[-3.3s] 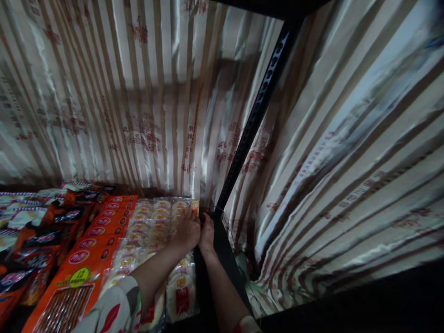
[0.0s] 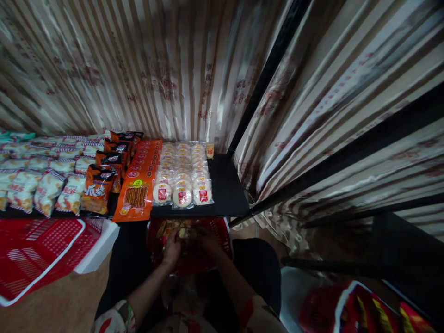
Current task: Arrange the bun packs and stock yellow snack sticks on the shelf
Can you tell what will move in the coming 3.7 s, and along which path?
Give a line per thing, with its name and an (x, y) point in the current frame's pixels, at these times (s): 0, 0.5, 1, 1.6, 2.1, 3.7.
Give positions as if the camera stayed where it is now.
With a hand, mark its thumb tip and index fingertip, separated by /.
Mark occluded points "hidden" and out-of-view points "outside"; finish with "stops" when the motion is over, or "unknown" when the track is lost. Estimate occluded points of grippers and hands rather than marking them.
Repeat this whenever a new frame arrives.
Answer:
small yellow snack pack: hidden (194, 236) (202, 234) (211, 227) (214, 218) (226, 160)
right hand: (196, 235)/(193, 230) (206, 232)/(202, 227) (211, 224)/(208, 225) (217, 209)/(213, 216) (220, 203)/(214, 208) (226, 169)/(227, 165)

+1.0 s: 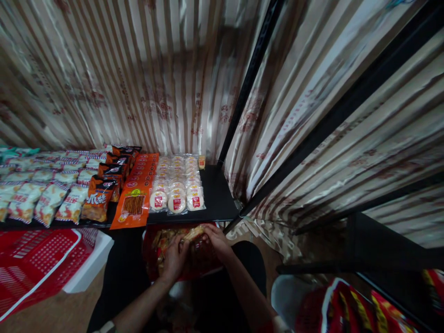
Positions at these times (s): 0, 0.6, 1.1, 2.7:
small yellow snack pack: (194, 233) (202, 224) (204, 216) (215, 168)
left hand: (187, 241)/(187, 237) (192, 225)/(194, 234) (197, 213)/(196, 216) (210, 174)/(213, 170)
right hand: (203, 226)/(200, 228) (207, 211)/(204, 219) (210, 206)/(205, 212) (215, 177)/(216, 174)

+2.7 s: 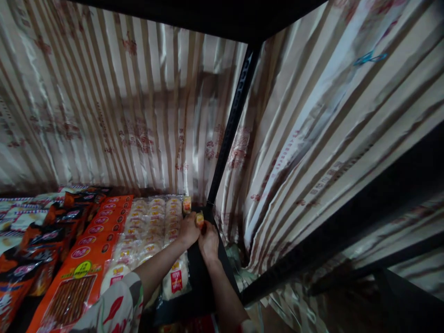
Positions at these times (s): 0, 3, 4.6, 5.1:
small yellow snack pack: (199, 220) (193, 204) stops
left hand: (194, 225)/(198, 217) outside/(211, 329) unknown
right hand: (201, 229)/(203, 223) (199, 328)/(194, 314) (166, 328)/(169, 320) unknown

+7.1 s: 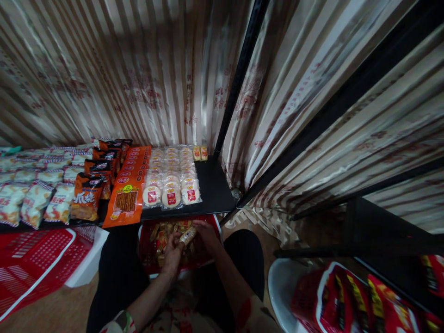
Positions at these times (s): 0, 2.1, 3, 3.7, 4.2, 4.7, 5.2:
small yellow snack pack: (188, 236) (195, 232) (203, 222) (214, 191) (215, 176) (215, 165) (216, 156)
right hand: (195, 226)/(193, 223) (200, 222)/(200, 230) (212, 220)/(207, 218) (214, 199)/(216, 190) (217, 186)/(217, 178) (217, 174)/(219, 168) (217, 165)/(214, 164)

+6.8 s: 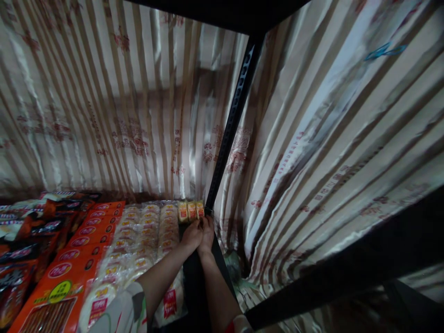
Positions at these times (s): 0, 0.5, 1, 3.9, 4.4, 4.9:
left hand: (200, 228)/(203, 224) (203, 250)/(208, 246) (221, 307)/(219, 291) outside outside outside

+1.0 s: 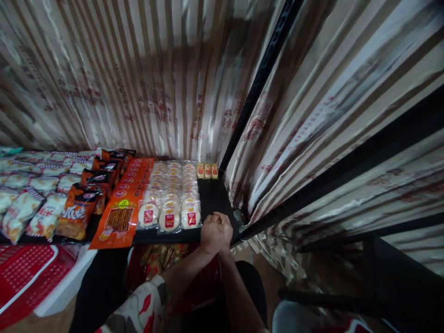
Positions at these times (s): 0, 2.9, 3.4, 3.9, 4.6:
small yellow snack pack: hidden (182, 265) (190, 264) (197, 263) (212, 236)
left hand: (228, 224)/(228, 218) (173, 273)/(177, 265) (183, 274)/(183, 270) (193, 271)/(190, 266) (202, 243)/(206, 240)

